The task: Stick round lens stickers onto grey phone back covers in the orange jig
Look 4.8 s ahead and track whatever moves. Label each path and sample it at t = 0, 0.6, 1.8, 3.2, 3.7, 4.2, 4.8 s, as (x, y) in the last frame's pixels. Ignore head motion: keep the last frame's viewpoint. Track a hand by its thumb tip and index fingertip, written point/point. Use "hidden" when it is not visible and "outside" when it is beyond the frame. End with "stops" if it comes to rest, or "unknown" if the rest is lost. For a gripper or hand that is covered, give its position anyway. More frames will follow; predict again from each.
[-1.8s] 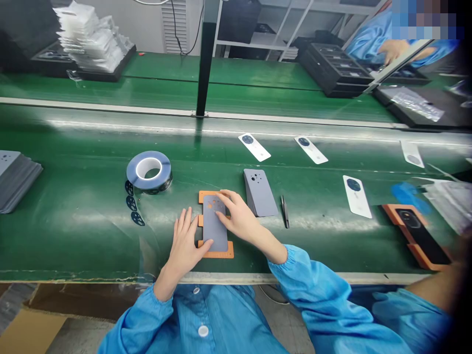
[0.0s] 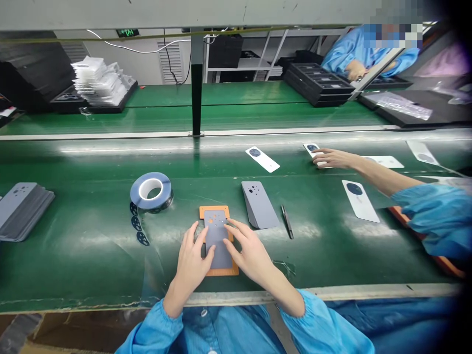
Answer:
grey phone back cover with white face: (217, 239) (217, 243) (200, 242) (221, 164) stops
blue roll of lens stickers: (151, 192) (151, 192) (151, 192) (147, 192) (142, 192) stops
round black lens sticker: hidden hidden hidden (151, 233) (162, 236) (213, 220) (214, 221)
left hand: (210, 245)/(207, 228) (211, 246)/(214, 228) (200, 234)/(200, 234) (143, 245)/(145, 236) (153, 244)/(156, 235) (192, 248)/(192, 239) (207, 221)/(203, 220)
right hand: (227, 239)/(223, 226) (218, 233)/(210, 220) (221, 248)/(213, 236) (168, 205)/(161, 191) (165, 233)/(164, 234) (218, 222)/(221, 223) (222, 220)/(223, 219)

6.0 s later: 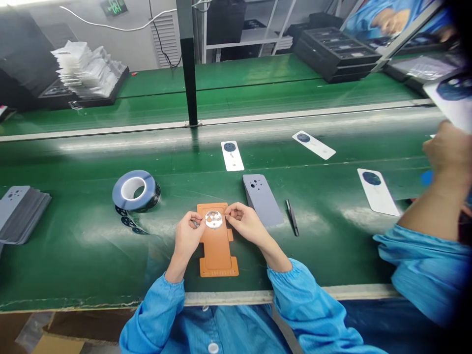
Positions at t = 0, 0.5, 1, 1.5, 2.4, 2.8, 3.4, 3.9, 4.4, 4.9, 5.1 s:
grey phone back cover with white face: (263, 199) (264, 199) (265, 197) (225, 236) (218, 235) (218, 235) (218, 235) (201, 235) (212, 160) (229, 156) (229, 156)
round black lens sticker: hidden hidden hidden hidden hidden hidden hidden (130, 243) (130, 243) (139, 240) (143, 243)
left hand: (204, 223)/(202, 221) (198, 233)/(198, 230) (200, 251)/(194, 233) (200, 254)/(195, 231) (208, 255)/(200, 231) (208, 255)/(200, 232) (206, 253)/(197, 232) (190, 248)/(183, 228) (139, 246)/(111, 236) (139, 245)/(137, 231) (144, 250)/(143, 233)
right hand: (226, 216)/(227, 215) (257, 183)/(257, 173) (263, 184)/(264, 174) (224, 218)/(219, 207) (202, 247)/(200, 225) (201, 241)/(200, 222) (220, 247)/(217, 228) (207, 261)/(203, 237) (217, 173)/(216, 165) (184, 192)/(181, 191) (149, 218)/(147, 220)

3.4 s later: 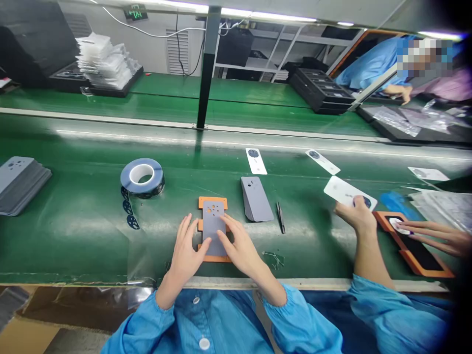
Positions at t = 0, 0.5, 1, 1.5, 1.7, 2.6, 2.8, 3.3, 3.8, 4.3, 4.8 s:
grey phone back cover with white face: (215, 228) (198, 227) (214, 161) (230, 160) stops
round black lens sticker: hidden (133, 224) (133, 224) (143, 221) (148, 223) (207, 214) (211, 210) stops
left hand: (207, 238)/(199, 220) (194, 231)/(186, 215) (145, 224)/(119, 212) (145, 224)/(140, 214) (151, 228)/(147, 216) (175, 238)/(176, 231) (198, 221)/(198, 218) (207, 210)/(202, 208) stops
right hand: (220, 232)/(219, 216) (208, 243)/(205, 224) (221, 170)/(220, 164) (189, 183)/(187, 182) (157, 201)/(153, 203) (212, 211)/(213, 215) (216, 212)/(217, 212) (220, 210)/(220, 211) (220, 209)/(223, 211) (223, 208)/(225, 209) (240, 198)/(238, 195)

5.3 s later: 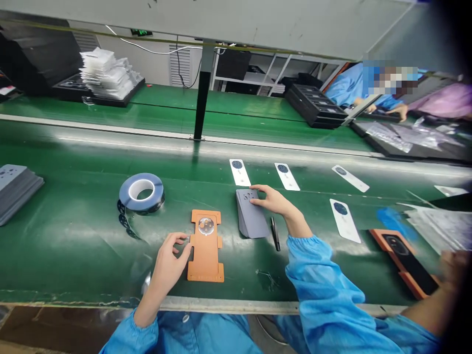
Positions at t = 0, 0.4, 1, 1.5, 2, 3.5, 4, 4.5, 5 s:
grey phone back cover with white face: (253, 212) (242, 221) (206, 243) (206, 245) (207, 244) (207, 171) (217, 165) stops
blue roll of lens stickers: (142, 193) (142, 193) (142, 193) (142, 193) (142, 193) (150, 193) (145, 190) (127, 193) (124, 190)
round black lens sticker: hidden hidden hidden hidden hidden hidden hidden (140, 250) (183, 240)
left hand: (188, 244)/(187, 240) (190, 249)/(187, 232) (202, 255)/(192, 231) (197, 254)/(193, 232) (198, 252)/(189, 227) (118, 241)/(108, 230) (121, 242)/(124, 235) (137, 245)/(148, 247) (137, 237)/(126, 230)
right hand: (252, 200)/(250, 188) (247, 205)/(243, 193) (213, 228)/(208, 214) (195, 242)/(198, 223) (211, 245)/(211, 229) (204, 178)/(204, 176) (152, 200)/(157, 200) (146, 248)/(140, 242) (187, 232)/(188, 240)

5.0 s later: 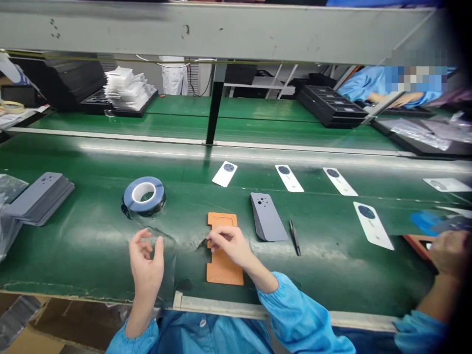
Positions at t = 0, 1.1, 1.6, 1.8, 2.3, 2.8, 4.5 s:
round black lens sticker: (203, 242) (237, 236) (231, 225) (231, 224) (229, 222) (228, 222) (225, 226)
left hand: (160, 238)/(149, 231) (219, 213)/(214, 216) (215, 225)/(208, 228) stops
right hand: (207, 235)/(207, 242) (232, 236)/(236, 234) (230, 226)/(235, 226) (230, 226)/(234, 226) (230, 225)/(234, 226) (230, 222)/(238, 227) (276, 190)/(275, 184)

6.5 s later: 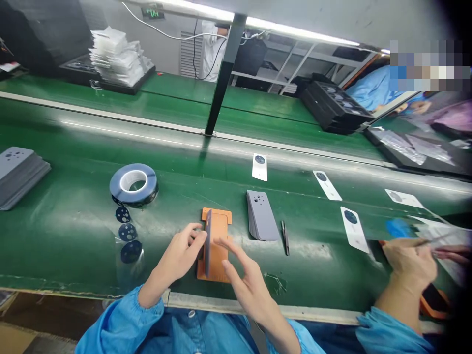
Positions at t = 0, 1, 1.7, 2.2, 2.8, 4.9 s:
grey phone back cover with white face: (208, 243) (210, 164) (220, 165) stops
round black lens sticker: hidden hidden (146, 234) (155, 233) (165, 254) (214, 225)
left hand: (205, 233)/(205, 231) (119, 235)/(120, 228) (141, 235)/(147, 233) (153, 234)/(151, 226) (151, 236)/(132, 223) (208, 223)/(203, 225)
right hand: (224, 257)/(219, 238) (209, 176)/(211, 173) (156, 225)/(150, 222) (163, 249)/(157, 229) (172, 249)/(173, 251) unknown

